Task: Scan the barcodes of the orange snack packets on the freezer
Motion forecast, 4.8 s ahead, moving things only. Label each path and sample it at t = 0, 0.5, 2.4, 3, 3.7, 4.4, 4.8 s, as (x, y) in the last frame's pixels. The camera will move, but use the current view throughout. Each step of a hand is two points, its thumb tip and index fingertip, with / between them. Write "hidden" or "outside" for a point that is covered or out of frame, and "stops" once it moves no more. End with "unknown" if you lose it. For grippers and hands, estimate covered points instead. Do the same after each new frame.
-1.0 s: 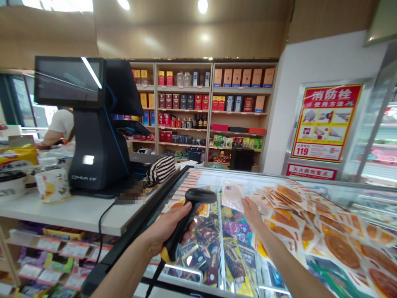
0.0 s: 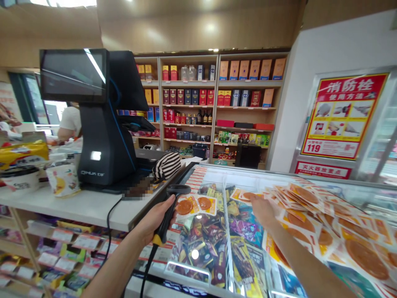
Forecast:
black and yellow barcode scanner: (169, 211) (161, 217) (199, 214) (205, 211) (162, 213) (136, 225) (163, 221)
orange snack packet: (206, 204) (203, 204) hidden (252, 190) (254, 196) stops
orange snack packet: (185, 206) (185, 206) (185, 206) (185, 206) (185, 206) (182, 207) (217, 196)
left hand: (176, 196)/(178, 209) (169, 200)/(171, 215) (205, 199)/(212, 212) (209, 194)/(217, 206) (166, 199)/(172, 209) (142, 210)/(144, 227) (168, 205)/(172, 222)
right hand: (257, 203)/(251, 200) (211, 213)/(211, 199) unknown

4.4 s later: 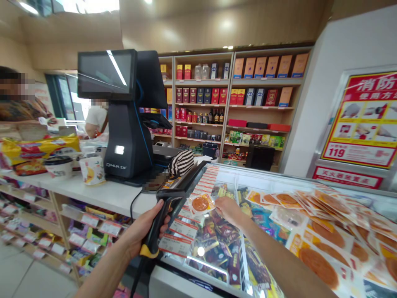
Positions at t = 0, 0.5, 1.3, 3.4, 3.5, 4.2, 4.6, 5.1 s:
black and yellow barcode scanner: (161, 217) (187, 216) (219, 215) (304, 208) (307, 208) (309, 209) (294, 214) (286, 219)
orange snack packet: (201, 204) (237, 195) (262, 192) (285, 197) stops
orange snack packet: (254, 197) (254, 197) (254, 197) (254, 197) (254, 197) (253, 203) (227, 189) (227, 191)
left hand: (166, 202)/(168, 219) (191, 200)/(195, 217) (223, 198)/(232, 210) unknown
right hand: (219, 207)/(217, 211) (250, 196)/(249, 196) (276, 198)/(275, 198) (303, 197)/(289, 195) (307, 195)/(295, 195) (308, 196)/(298, 201) (292, 200)/(282, 204) (281, 206)/(271, 212)

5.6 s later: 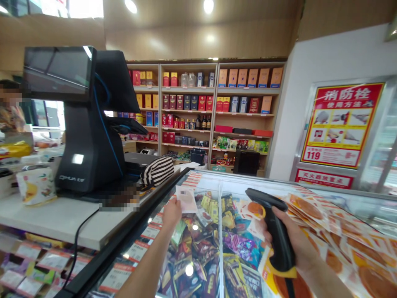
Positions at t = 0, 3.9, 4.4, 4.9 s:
black and yellow barcode scanner: (274, 225) (278, 227) (288, 224) (328, 225)
orange snack packet: (255, 209) (255, 209) (255, 209) (268, 206)
orange snack packet: (186, 199) (180, 201) (178, 200) (176, 200)
left hand: (178, 202)/(182, 202) (187, 208)/(193, 200) (198, 205)/(200, 206) (263, 222)/(261, 206)
right hand: (270, 210)/(265, 220) (276, 211)/(269, 222) (284, 209)/(280, 218) (322, 209)/(317, 213)

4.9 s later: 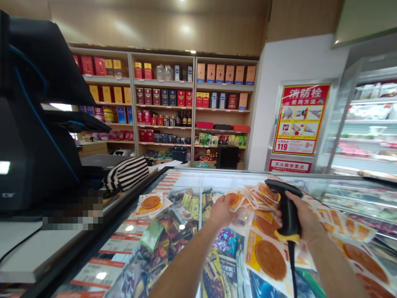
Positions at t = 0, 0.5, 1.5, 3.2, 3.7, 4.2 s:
black and yellow barcode scanner: (287, 209) (252, 218) (245, 226) (276, 232) (236, 230) (226, 241)
orange snack packet: hidden (225, 202) hidden (205, 210) (175, 218) (180, 210)
orange snack packet: (233, 199) (198, 198) (159, 191) (143, 227) stops
left hand: (235, 215)/(234, 199) (193, 200)/(196, 199) (160, 196)/(165, 193) (200, 212)/(208, 206) (169, 209)/(176, 206) (170, 214)/(170, 201)
right hand: (282, 195)/(279, 200) (250, 201)/(243, 209) (238, 211)/(234, 219) (268, 212)/(264, 220) (229, 211)/(224, 222) (220, 218)/(215, 233)

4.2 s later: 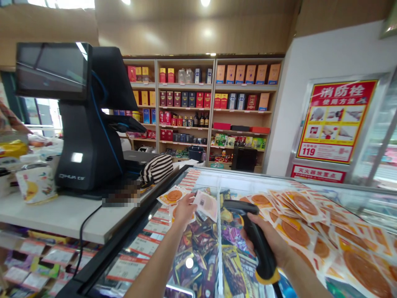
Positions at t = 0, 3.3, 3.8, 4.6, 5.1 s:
black and yellow barcode scanner: (254, 236) hidden hidden (261, 227) (260, 228)
orange snack packet: (207, 204) (172, 199) (172, 199) (172, 199) hidden
orange snack packet: hidden (218, 213) (216, 207) (198, 193) (177, 202)
left hand: (196, 206)/(196, 195) (207, 212)/(207, 206) (208, 215)/(209, 209) (193, 199)/(194, 195) (178, 209)/(179, 209)

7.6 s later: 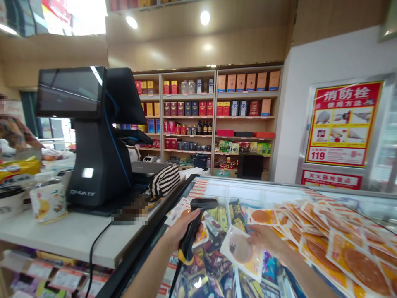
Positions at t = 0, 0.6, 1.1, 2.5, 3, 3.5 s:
black and yellow barcode scanner: (192, 225) (193, 237) (200, 241) (173, 245) (198, 251) (200, 253)
orange snack packet: (254, 215) (256, 213) (255, 216) (258, 217) (266, 215) (263, 215)
left hand: (199, 207)/(204, 220) (199, 220)/(203, 234) (206, 225)/(210, 238) (183, 230)/(183, 244) (206, 234)/(208, 252) (209, 234)/(212, 250)

